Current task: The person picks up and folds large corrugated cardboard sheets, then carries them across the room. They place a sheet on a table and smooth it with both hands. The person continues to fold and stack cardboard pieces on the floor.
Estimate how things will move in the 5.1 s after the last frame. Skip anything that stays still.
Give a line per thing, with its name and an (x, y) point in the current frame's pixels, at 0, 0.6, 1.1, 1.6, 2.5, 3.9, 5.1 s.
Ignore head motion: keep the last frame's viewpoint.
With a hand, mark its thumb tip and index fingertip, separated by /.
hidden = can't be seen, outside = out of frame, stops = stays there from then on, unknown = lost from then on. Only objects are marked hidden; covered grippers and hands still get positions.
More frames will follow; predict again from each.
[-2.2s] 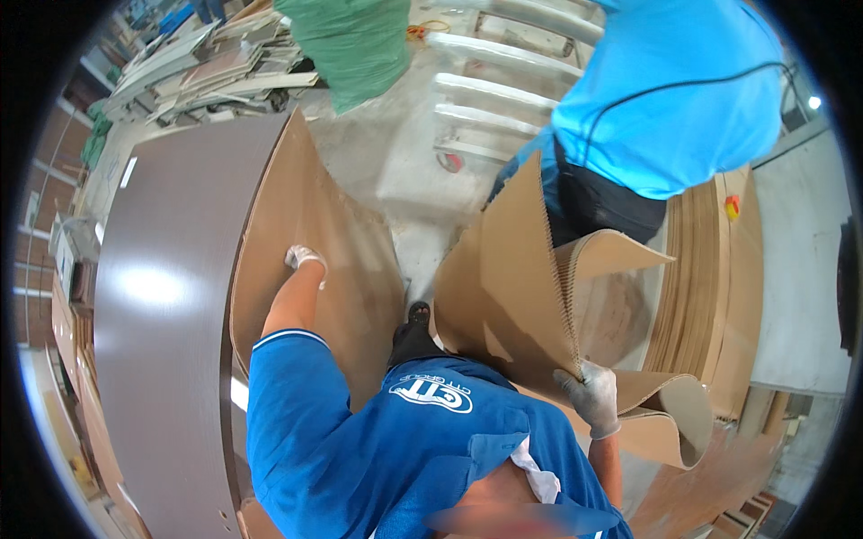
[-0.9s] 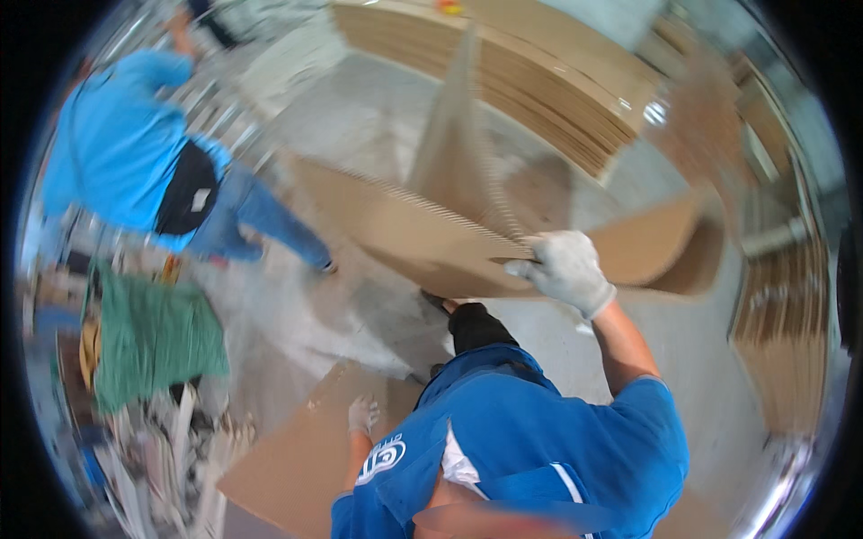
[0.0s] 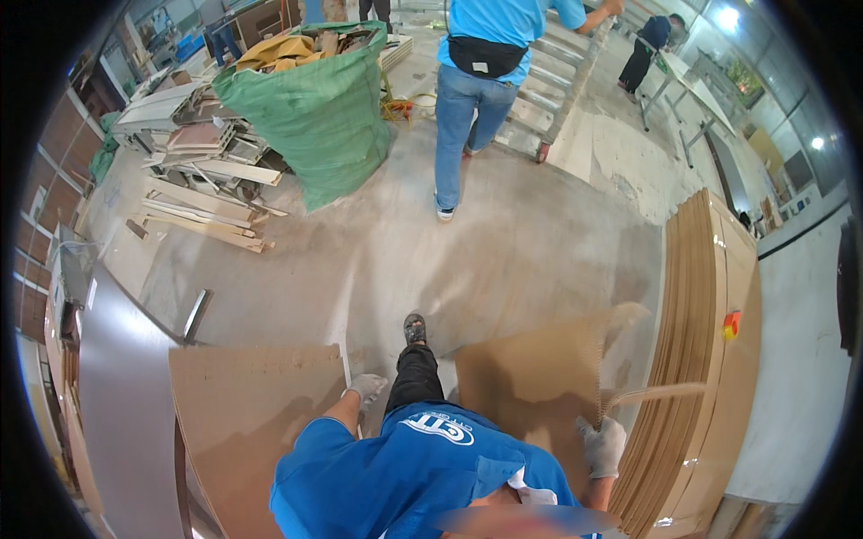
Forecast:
large folded corrugated cardboard sheet: (560, 391) (566, 272) (561, 182) (542, 118) (494, 52) (482, 33) (446, 12)
left hand: (386, 381)/(385, 385) (392, 244)/(390, 247) (408, 194)/(407, 202) (405, 166)/(403, 177) (489, 24)/(499, 12) outside outside
right hand: (580, 421)/(591, 420) (570, 241)/(581, 241) (554, 156)/(566, 162) (530, 85)/(543, 90) (492, 21)/(498, 25) (512, 4)/(516, 6) outside

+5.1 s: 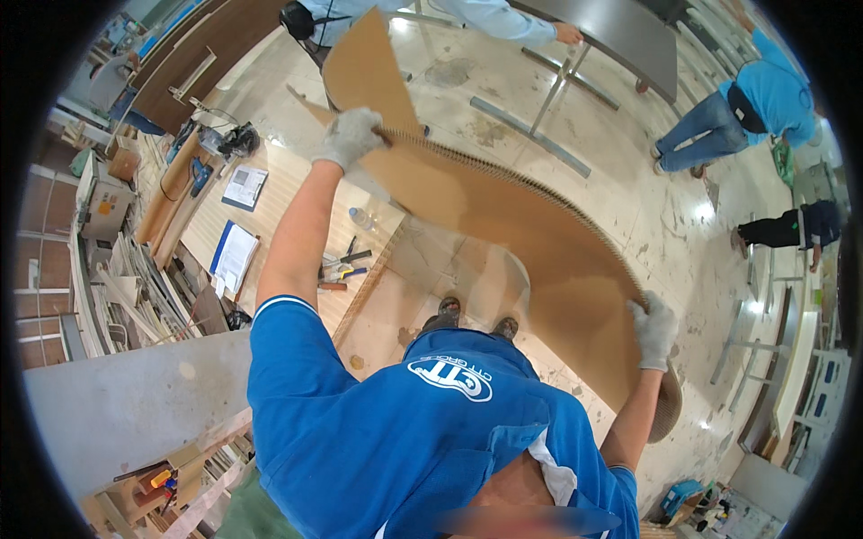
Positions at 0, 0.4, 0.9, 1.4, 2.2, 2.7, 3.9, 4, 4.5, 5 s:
large folded corrugated cardboard sheet: (506, 229) (516, 237) (487, 220) (486, 214) (526, 223) stops
left hand: (385, 144)/(376, 131) (384, 135)/(377, 121) (324, 123)/(317, 104) (328, 120)/(331, 96) (597, 271)/(612, 246) (675, 405)/(688, 394) (631, 296)/(623, 291) (646, 300)/(639, 296) (700, 297)/(695, 295) (693, 270)/(687, 270)
right hand: (632, 305)/(643, 296) (626, 294)/(636, 288) (567, 272)/(588, 245) (588, 291)/(620, 260) (667, 331)/(672, 324) (560, 451)/(552, 457) (650, 401)/(647, 399) (646, 400)/(643, 398) (696, 402)/(693, 402) (717, 362)/(713, 364)

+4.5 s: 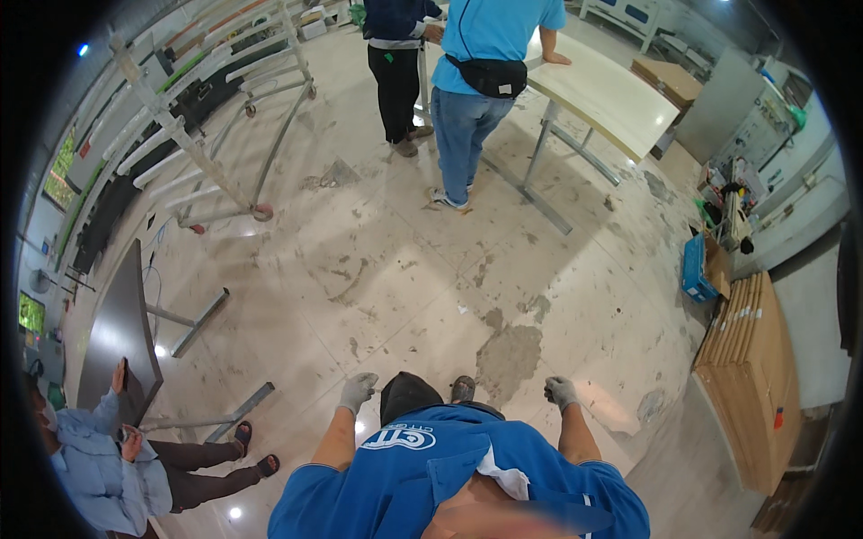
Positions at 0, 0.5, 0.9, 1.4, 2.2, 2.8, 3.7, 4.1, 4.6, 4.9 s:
left hand: (375, 380)/(375, 379) (357, 346)/(359, 351) (335, 248)/(335, 250) (343, 225)/(347, 230) (316, 145)/(316, 150) (345, 131)/(344, 136) (428, 33)/(438, 36) (415, 46)/(422, 46) (353, 106)/(352, 112) (356, 105)/(355, 110)
right hand: (544, 379)/(542, 381) (503, 322)/(503, 328) (482, 250)/(481, 256) (458, 196)/(459, 201) (394, 129)/(397, 134) (468, 82)/(464, 88) (441, 124)/(444, 133) (439, 120)/(438, 128) (438, 128)/(436, 136) (449, 92)/(450, 97)

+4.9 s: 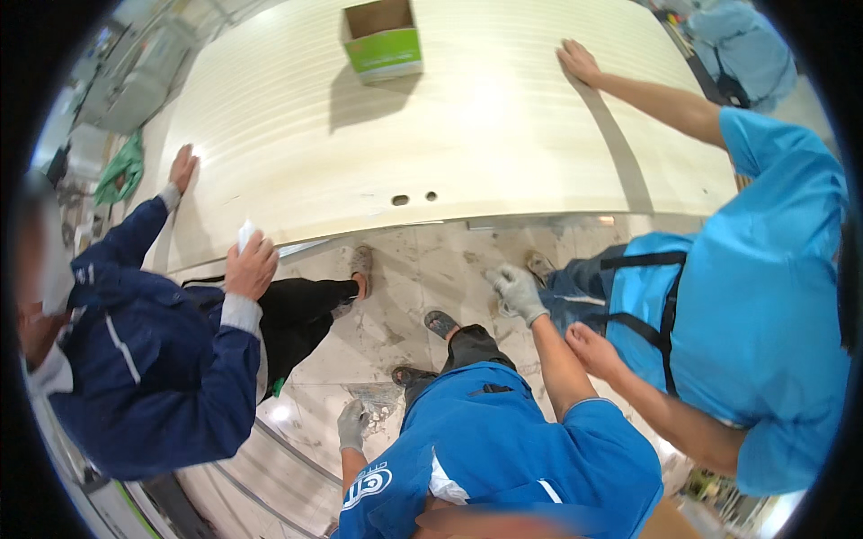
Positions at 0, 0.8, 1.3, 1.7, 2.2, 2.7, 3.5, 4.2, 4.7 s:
left hand: (357, 403)/(359, 401) (384, 454)/(387, 453) (372, 449)/(375, 446) (385, 449)/(388, 447) (367, 452)/(368, 448) (399, 469)/(400, 466) (464, 411)/(464, 404) (486, 459)/(482, 454) (535, 489)/(526, 484)
right hand: (492, 276)/(496, 279) (398, 67)/(402, 43) (389, 81)/(391, 49) (407, 153)/(415, 147) (480, 351)/(479, 342) (509, 386)/(512, 383) (580, 380)/(577, 376) (584, 347)/(585, 349) (554, 372)/(548, 370)

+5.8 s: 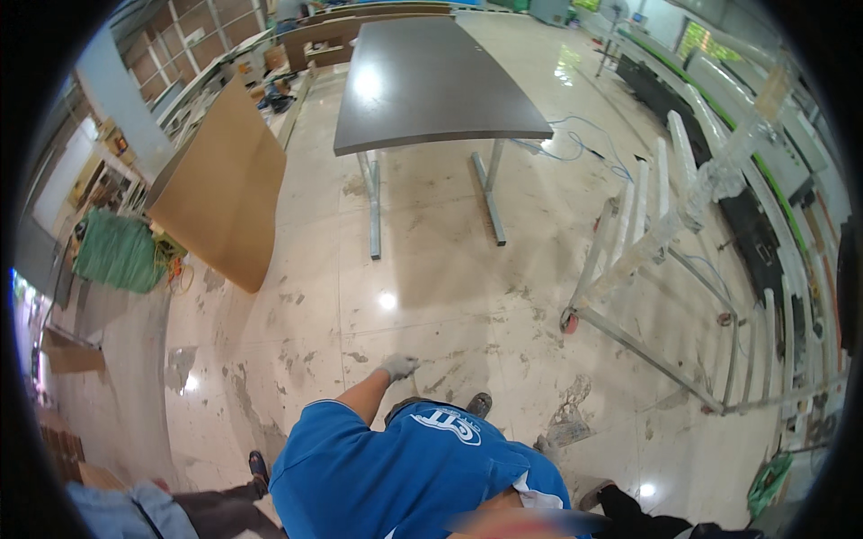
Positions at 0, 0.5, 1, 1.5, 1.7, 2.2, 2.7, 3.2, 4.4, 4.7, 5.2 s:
left hand: (422, 366)/(418, 365) (392, 403)/(389, 408) (345, 372)/(349, 374) (355, 363)/(357, 366) (369, 309)/(370, 314) (365, 284)/(364, 289) (277, 240)/(279, 246) (286, 309)/(286, 314) (233, 366)/(235, 373) (183, 240)/(165, 233) (163, 223)/(158, 216)
right hand: (539, 436)/(538, 441) (546, 391)/(544, 397) (476, 324)/(478, 328) (480, 300)/(486, 307) (483, 263)/(489, 270) (438, 187)/(441, 189) (318, 159)/(321, 157) (316, 190)/(315, 193) (263, 206)/(277, 202) (207, 174)/(212, 171) (254, 179)/(265, 180)

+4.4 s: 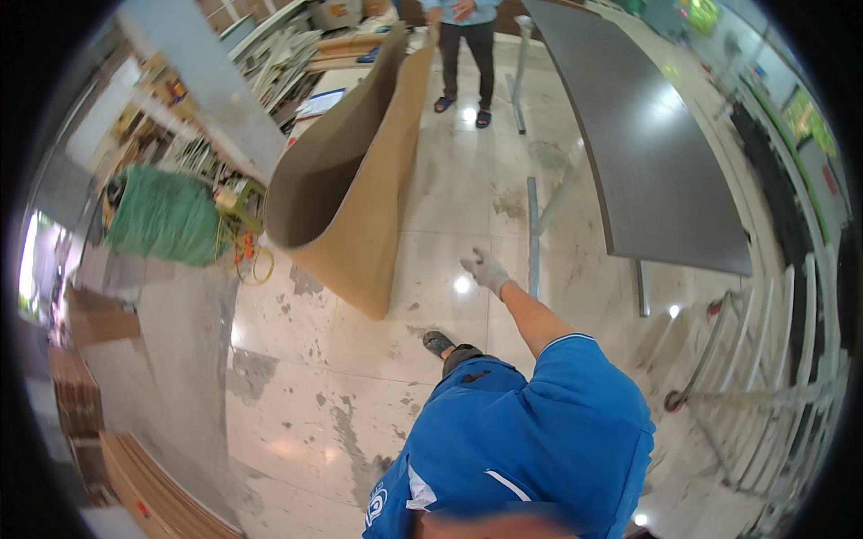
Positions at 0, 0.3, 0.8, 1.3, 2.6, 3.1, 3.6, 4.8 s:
large folded corrugated cardboard sheet: (357, 182) (357, 182) (350, 167) (335, 165) hidden hidden (416, 183) (398, 126)
left hand: (391, 457)/(383, 456) (334, 319)/(293, 304) (266, 254)/(255, 239) (251, 246)/(234, 225) unknown
right hand: (459, 263)/(470, 253) (378, 201)/(376, 187) (458, 226)/(467, 223) (611, 229)/(624, 212) (674, 167)/(690, 179) (613, 157)/(633, 148) (511, 78)/(513, 59) (583, 113)/(585, 90)

